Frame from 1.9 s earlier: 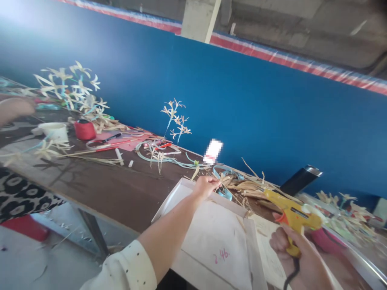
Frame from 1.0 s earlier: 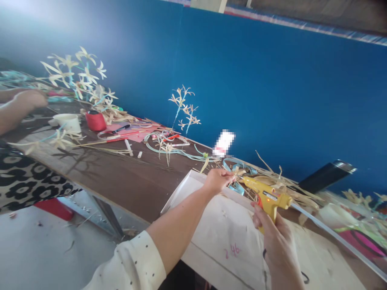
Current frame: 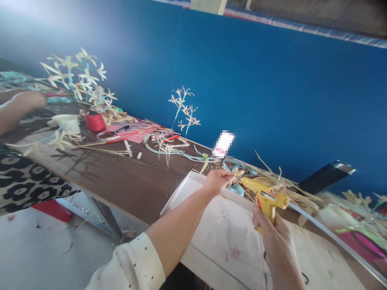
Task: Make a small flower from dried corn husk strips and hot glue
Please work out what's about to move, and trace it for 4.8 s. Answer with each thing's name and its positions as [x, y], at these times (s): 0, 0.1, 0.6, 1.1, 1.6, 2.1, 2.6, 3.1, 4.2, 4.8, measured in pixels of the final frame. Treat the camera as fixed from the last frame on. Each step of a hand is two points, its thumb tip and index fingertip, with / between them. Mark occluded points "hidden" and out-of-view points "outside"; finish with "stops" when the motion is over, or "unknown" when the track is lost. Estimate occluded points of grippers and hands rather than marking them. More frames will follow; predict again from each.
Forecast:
yellow hot glue gun: [268, 198] [268, 198] [268, 198] [276, 202] [343, 247] [312, 239] [311, 245] stops
right hand: [255, 205]/[260, 221] [256, 205]/[261, 221] [255, 206]/[259, 221] [262, 208]/[258, 207] [321, 245]/[322, 250] [300, 234]/[301, 238] [310, 224]/[311, 230] [239, 171]/[237, 174] [236, 176]/[236, 177] [237, 176]/[236, 178]

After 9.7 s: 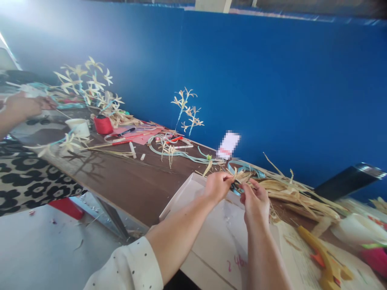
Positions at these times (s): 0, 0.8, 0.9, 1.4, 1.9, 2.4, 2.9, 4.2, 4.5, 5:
left hand: [235, 178]/[235, 182] [236, 182]/[237, 185] [236, 182]/[236, 186] [234, 183]/[234, 187] [233, 180]/[233, 185] [234, 175]/[234, 176] [235, 175]/[236, 175] [233, 174]/[235, 173] [237, 175]/[237, 176] [239, 176]/[238, 176]
right hand: [243, 180]/[249, 178] [242, 180]/[251, 176] [241, 181]/[251, 176] [240, 181]/[250, 176] [249, 184]/[261, 177] [230, 183]/[229, 180] [233, 181]/[233, 180] stops

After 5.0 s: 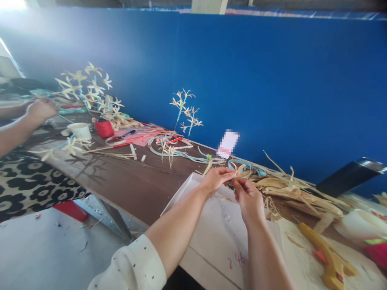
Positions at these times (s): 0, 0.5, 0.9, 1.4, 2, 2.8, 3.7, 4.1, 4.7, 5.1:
small corn husk flower: [238, 172] [237, 172] [237, 171] [238, 173] [238, 171] [236, 169] [216, 155] [205, 149] [212, 152] [216, 157]
small corn husk petal strip: hidden hidden hidden hidden hidden hidden [239, 197] [239, 195] [222, 196] [236, 187]
left hand: [238, 174]/[237, 174] [236, 173]/[236, 173] [236, 174]/[238, 173] [237, 176]/[240, 174] [233, 172]/[235, 172] [235, 173]/[235, 173] [216, 158]/[217, 159] [206, 153]/[208, 152] [212, 156]/[213, 155] [218, 159]/[218, 160]
right hand: [234, 179]/[232, 180] [234, 179]/[232, 180] [236, 179]/[234, 180] [240, 179]/[239, 179] [238, 179]/[237, 180] [236, 179]/[235, 177] [231, 196]/[229, 194] [233, 195]/[229, 188] [224, 197]/[220, 197] [237, 182]/[238, 181]

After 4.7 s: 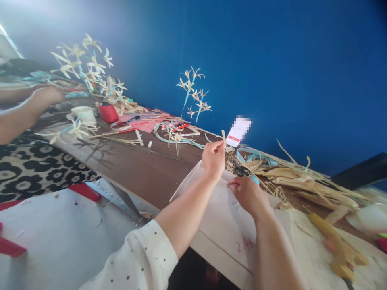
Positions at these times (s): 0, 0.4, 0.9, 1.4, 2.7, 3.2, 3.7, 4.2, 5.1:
small corn husk flower: [224, 139] [228, 144] [236, 153] [249, 159] [244, 154] [249, 161] [251, 164] [253, 161] [257, 163]
small corn husk petal strip: [232, 184] [249, 176] [247, 164] [253, 168] hidden hidden hidden hidden hidden
left hand: [224, 143]/[224, 142] [230, 146]/[229, 147] [240, 156]/[237, 157] [249, 161]/[248, 161] [244, 152]/[244, 152] [250, 158]/[252, 160] [252, 160]/[253, 164] [256, 160]/[252, 163] [258, 165]/[254, 166]
right hand: [233, 185]/[230, 185] [251, 170]/[250, 169] [254, 171]/[255, 168] [254, 170]/[263, 161] [246, 173]/[243, 175] [260, 172]/[256, 176] [255, 177]/[255, 178] [265, 172]/[266, 171] [262, 169]/[260, 170]

